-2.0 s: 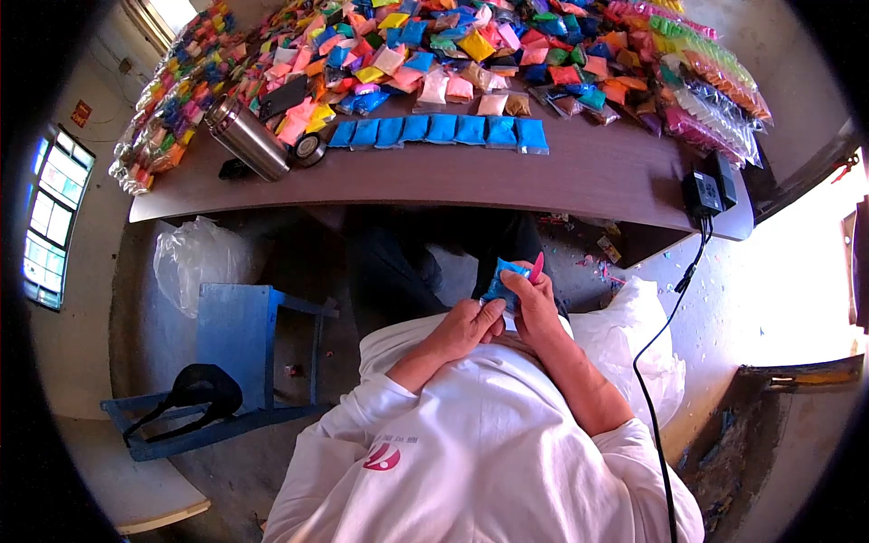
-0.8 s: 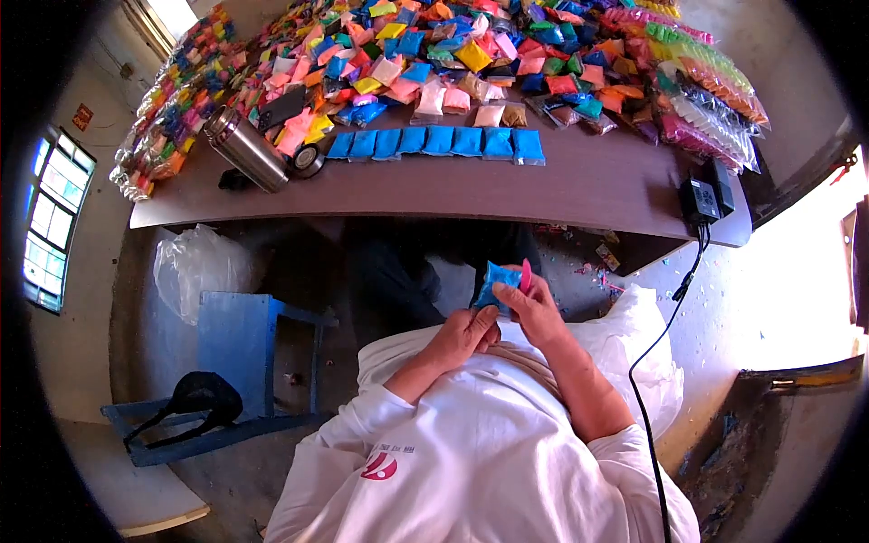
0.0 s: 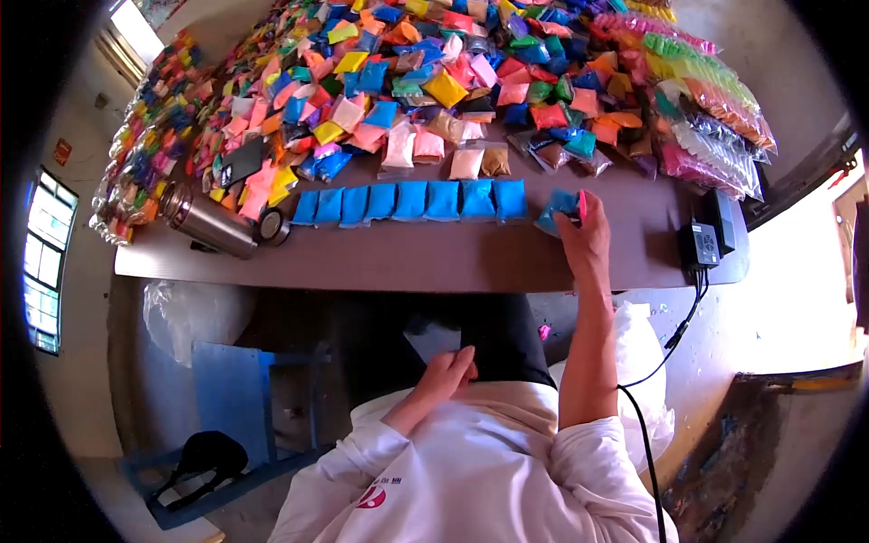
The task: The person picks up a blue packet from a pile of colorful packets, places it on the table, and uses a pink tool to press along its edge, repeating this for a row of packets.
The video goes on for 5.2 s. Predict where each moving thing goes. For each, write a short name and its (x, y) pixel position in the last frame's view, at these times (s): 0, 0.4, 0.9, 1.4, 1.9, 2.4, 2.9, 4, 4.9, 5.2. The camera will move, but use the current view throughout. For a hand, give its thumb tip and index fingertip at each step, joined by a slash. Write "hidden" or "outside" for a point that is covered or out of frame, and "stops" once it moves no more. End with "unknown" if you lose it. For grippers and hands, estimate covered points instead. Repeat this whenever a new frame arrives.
pink tool: (582, 205) (586, 229) (535, 228) (518, 218) (615, 189) hidden hidden (573, 327) (521, 196) (508, 189)
blue packet: (558, 210) (547, 199) (547, 199) (547, 199) (547, 199) (547, 199) (547, 199) (547, 199) (508, 202) (502, 197)
blue packet: (511, 200) (511, 200) (511, 200) (524, 192) (541, 148) (555, 110) stops
left hand: (474, 349)/(472, 375) (445, 330)/(450, 352) (446, 327)/(449, 341) (445, 325)/(451, 343) (441, 322)/(449, 340) (453, 342)/(447, 351) (450, 361)/(443, 371) (454, 325)/(447, 333) stops
right hand: (561, 212)/(577, 195) (566, 221)/(575, 214) (527, 218)/(532, 205) (514, 213)/(515, 199) (596, 153)/(606, 138) (555, 361)/(551, 371) (551, 410)/(547, 418) (574, 296)/(569, 290) (504, 193)/(512, 178) (487, 183)/(498, 171)

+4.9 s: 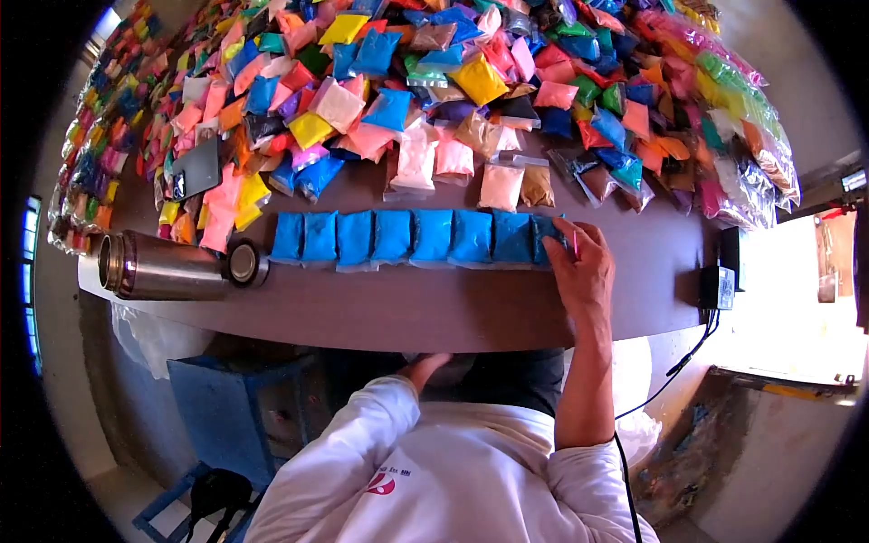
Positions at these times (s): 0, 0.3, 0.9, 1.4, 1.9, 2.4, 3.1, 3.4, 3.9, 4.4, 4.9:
pink tool: (574, 247) (569, 246) (431, 246) (360, 254) (338, 274) (425, 290) (411, 265) (455, 192) (475, 109) (513, 55) (542, 18)
yellow packet: (478, 80) (478, 80) (478, 80) (478, 80) (478, 80) (478, 80) (478, 80) (478, 80) (485, 69) (554, 51) (628, 39)
right hand: (555, 240)/(563, 220) (542, 235)/(555, 218) (424, 247)/(428, 233) (364, 257)/(365, 234) (333, 270)/(323, 251) (408, 272)/(399, 263) (409, 247)/(406, 231) (458, 180)/(457, 157) (477, 120)/(480, 75) (556, 86)/(553, 54) (610, 28)/(614, 21)

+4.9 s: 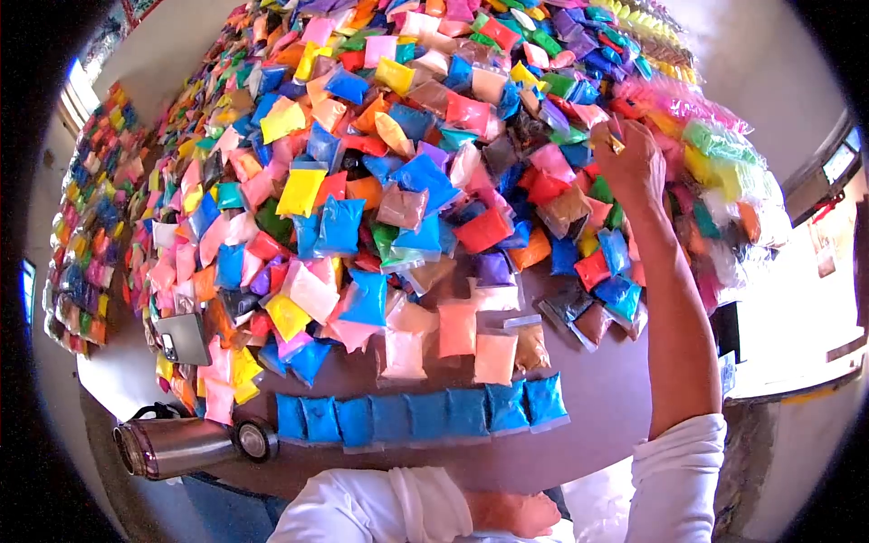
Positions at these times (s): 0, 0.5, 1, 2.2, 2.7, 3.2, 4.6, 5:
pink tool: (521, 146) (541, 96) (628, 200) (626, 475) (619, 483) (601, 490) (575, 481) (587, 472)
yellow packet: (615, 143) (607, 160) (607, 160) hidden hidden hidden hidden hidden
blue packet: (508, 99) (517, 97) (586, 192) (588, 459) (587, 483) (573, 489) (562, 482) (562, 482)
right hand: (597, 141)/(600, 127) (511, 106)/(529, 104) (592, 198)/(600, 211) (614, 476)/(581, 468) (612, 475)/(586, 496) (586, 488)/(574, 502) (585, 485)/(590, 484) (588, 484)/(593, 486)

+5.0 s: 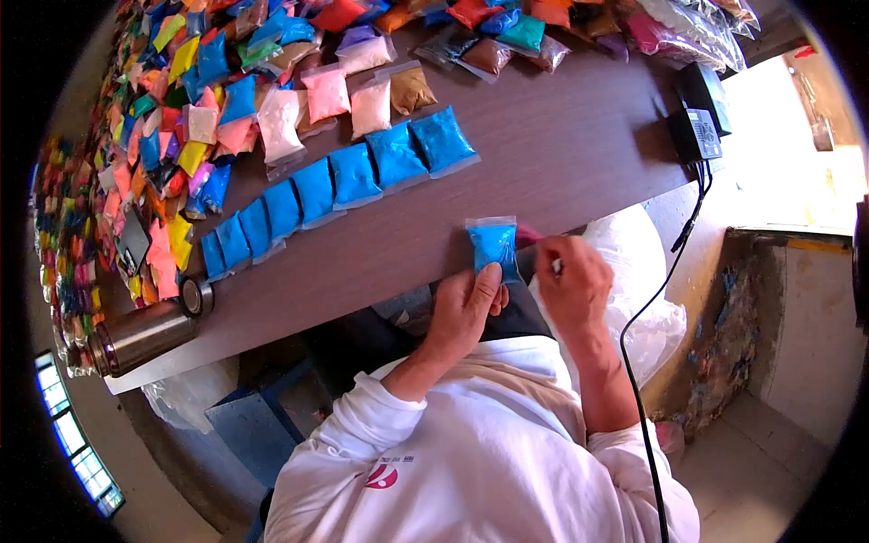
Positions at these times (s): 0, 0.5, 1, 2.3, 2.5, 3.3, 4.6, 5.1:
pink tool: (530, 235) (501, 258) (549, 226) (499, 255) (525, 233) (498, 257) (546, 244) (525, 244)
blue packet: (493, 248) (491, 251) (490, 255) (488, 254) (491, 254) (493, 253) (507, 273) (480, 246)
left hand: (495, 265)/(494, 302) (498, 274)/(500, 305) (493, 275)/(498, 304) (498, 278)/(502, 305) (499, 277)/(497, 307) (505, 282)/(504, 305) (487, 281)/(502, 308) (470, 267)/(491, 299)
right hand: (538, 256)/(542, 255) (521, 272)/(526, 270) (558, 245)/(564, 248) (517, 271)/(527, 271) (535, 252)/(545, 254) (516, 272)/(526, 274) (527, 261)/(524, 264) (542, 248)/(542, 248)

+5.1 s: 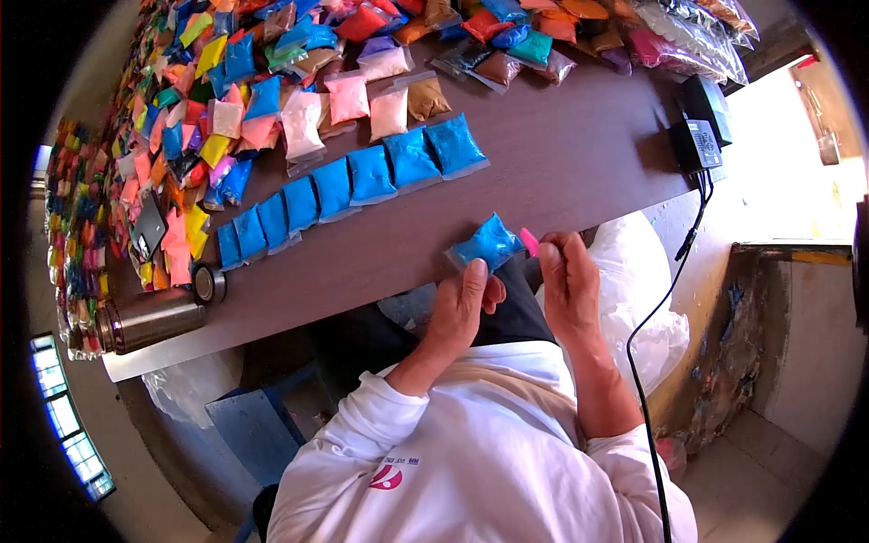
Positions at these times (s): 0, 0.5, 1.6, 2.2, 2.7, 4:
pink tool: (530, 243) (498, 248) (517, 211) (490, 248) (511, 225) (554, 190)
left hand: (477, 263)/(496, 297) (496, 272)/(503, 304) (506, 265)/(507, 300) (504, 269)/(507, 304) stops
right hand: (546, 247)/(546, 247) (515, 258)/(526, 259) (537, 220)/(542, 221) (514, 256)/(519, 254) (527, 240)/(532, 241) (571, 198)/(573, 208)

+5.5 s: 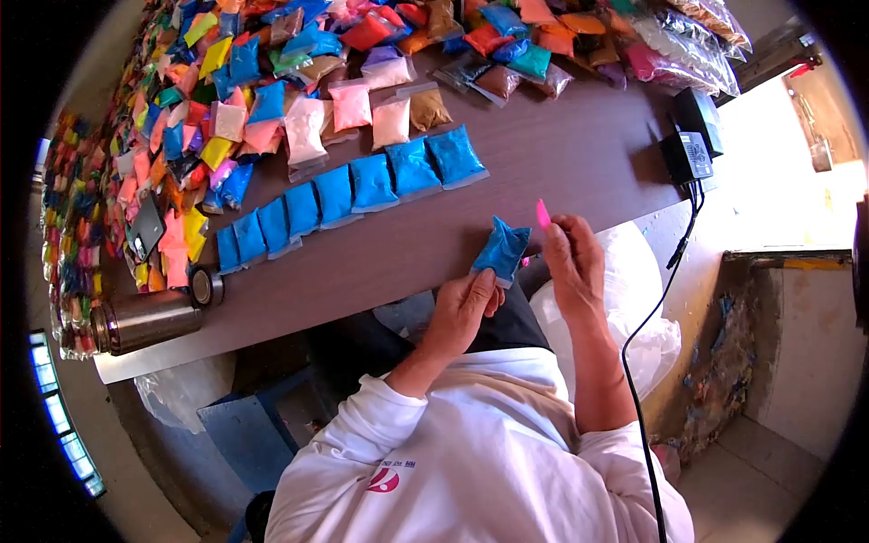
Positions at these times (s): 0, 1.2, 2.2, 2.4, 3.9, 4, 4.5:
pink tool: (543, 214) (505, 243) (487, 239) (530, 210) (561, 226) (526, 252) (515, 221)
left hand: (490, 274)/(497, 304) (501, 269)/(504, 300) (494, 272)/(501, 310) (492, 276)/(491, 315) (466, 264)/(450, 311) (463, 269)/(447, 316) (465, 272)/(463, 325)
right hand: (553, 228)/(545, 230) (520, 250)/(536, 254) (510, 245)/(521, 251) (547, 217)/(557, 225) (564, 247)/(571, 250) (536, 265)/(543, 269) (525, 236)/(532, 237)

